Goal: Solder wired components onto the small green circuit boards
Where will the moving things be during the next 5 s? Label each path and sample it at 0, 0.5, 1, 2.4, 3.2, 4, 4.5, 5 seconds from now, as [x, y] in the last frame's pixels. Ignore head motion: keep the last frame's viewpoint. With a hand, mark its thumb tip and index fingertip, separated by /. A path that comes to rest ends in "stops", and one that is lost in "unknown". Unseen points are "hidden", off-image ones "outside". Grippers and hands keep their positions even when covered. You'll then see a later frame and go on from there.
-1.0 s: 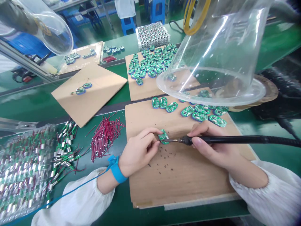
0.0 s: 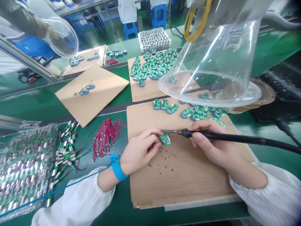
black soldering iron: [214, 136] [212, 135] [210, 136] [210, 135] [210, 138] [209, 138] [212, 137] [232, 131]
short red wire: hidden hidden hidden [161, 147] [162, 148] [162, 152] [163, 152] [156, 129]
left hand: [158, 145]/[158, 148] [158, 145]/[158, 148] [158, 144]/[158, 146] [158, 143]/[158, 146] [157, 143]/[161, 143] [157, 143]/[161, 144] [157, 143]/[161, 144] [156, 140]/[158, 133]
right hand: [192, 134]/[190, 130] [191, 135]/[188, 129] [188, 136]/[186, 131] [190, 135]/[188, 128] [186, 136]/[184, 132] [187, 136]/[186, 131] [189, 134]/[188, 129] [217, 123]/[215, 123]

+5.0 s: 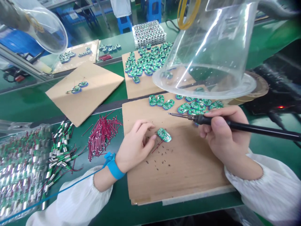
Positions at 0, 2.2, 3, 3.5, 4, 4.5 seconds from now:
black soldering iron: [228, 124] hidden hidden hidden [202, 145] [202, 146]
silver component with wire leads: hidden hidden [42, 138] [114, 137] [173, 143] [173, 143]
left hand: [153, 136]/[155, 129] [73, 128]/[72, 124] [39, 142]/[51, 138] [111, 137]/[111, 136] [175, 146]/[170, 147] [173, 143]/[169, 144]

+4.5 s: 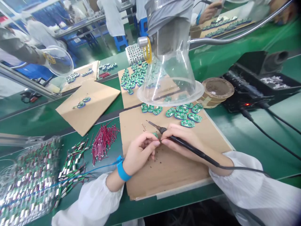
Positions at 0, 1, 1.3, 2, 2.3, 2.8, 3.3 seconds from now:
black soldering iron: [181, 142] [193, 128] [192, 129] [195, 128] [194, 129] stops
silver component with wire leads: [159, 142] [147, 140] stops
left hand: [159, 142]/[157, 143] [151, 138]/[151, 140] stops
right hand: [164, 142]/[163, 142] [181, 128]/[184, 130] [180, 130]/[182, 130] [183, 128]/[184, 129] [182, 130]/[184, 130] [179, 132]/[181, 132] [182, 129]/[184, 130]

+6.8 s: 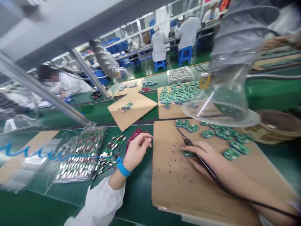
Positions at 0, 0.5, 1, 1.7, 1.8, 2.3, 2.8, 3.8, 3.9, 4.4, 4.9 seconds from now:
black soldering iron: [200, 159] [202, 157] [203, 159] [204, 157] [209, 157] [201, 155] [203, 154] [245, 160] [244, 162] [240, 164] [240, 164]
short red wire: hidden hidden hidden [180, 146] [181, 147] hidden hidden [183, 152] stops
left hand: [149, 139]/[150, 138] [180, 146]/[179, 148] [141, 128]/[140, 125] [180, 149]/[184, 149] [181, 150]/[184, 151] [180, 146]/[180, 148] [183, 150]/[182, 153] stops
right hand: [192, 158]/[183, 150] [193, 157]/[187, 147] [192, 158]/[187, 148] [194, 156]/[188, 147] [197, 155]/[191, 146] [188, 158]/[186, 145] [196, 152]/[188, 142] [223, 156]/[222, 154] [220, 157]/[219, 156] [215, 159]/[215, 157] [214, 159]/[216, 157]

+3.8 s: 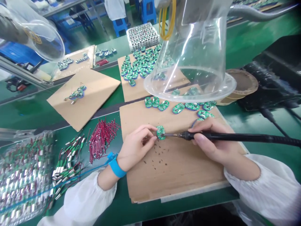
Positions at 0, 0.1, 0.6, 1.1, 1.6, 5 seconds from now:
black soldering iron: [214, 136] [214, 138] [209, 140] [209, 139] [208, 139] hidden
small green circuit board: [161, 132] [161, 132] [160, 131] [160, 131] [160, 131] [131, 150]
short red wire: [156, 137] [155, 137] [157, 137] [157, 137] [157, 137] [134, 128]
left hand: [154, 138]/[153, 142] [154, 137]/[152, 142] [155, 137]/[153, 142] [155, 137]/[153, 141] [155, 137]/[153, 142] [162, 142]/[162, 140]
right hand: [194, 136]/[193, 134] [191, 137]/[190, 136] [186, 139]/[186, 137] stops

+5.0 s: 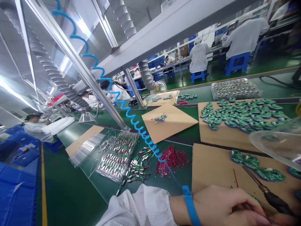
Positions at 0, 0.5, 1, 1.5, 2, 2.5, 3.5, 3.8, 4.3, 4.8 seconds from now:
black soldering iron: hidden hidden [280, 222] outside outside outside outside outside outside outside
small green circuit board: [254, 199] [254, 199] [254, 199] [284, 205] [281, 205] [272, 198] [273, 197] [271, 199] [269, 197] [272, 199]
short red wire: [236, 178] [236, 178] [236, 178] [252, 181] hidden hidden hidden hidden hidden hidden
silver component with wire leads: hidden hidden [251, 213] [238, 189] [232, 187] [232, 187] [230, 184] [230, 187] [231, 188] [232, 188]
left hand: outside/[267, 224] outside outside/[261, 225] [241, 189]/[236, 192] [249, 196]/[246, 198] [249, 197]/[245, 199] [248, 197]/[246, 199] [247, 200]/[246, 202] [247, 200]/[245, 201] [249, 201]/[245, 201]

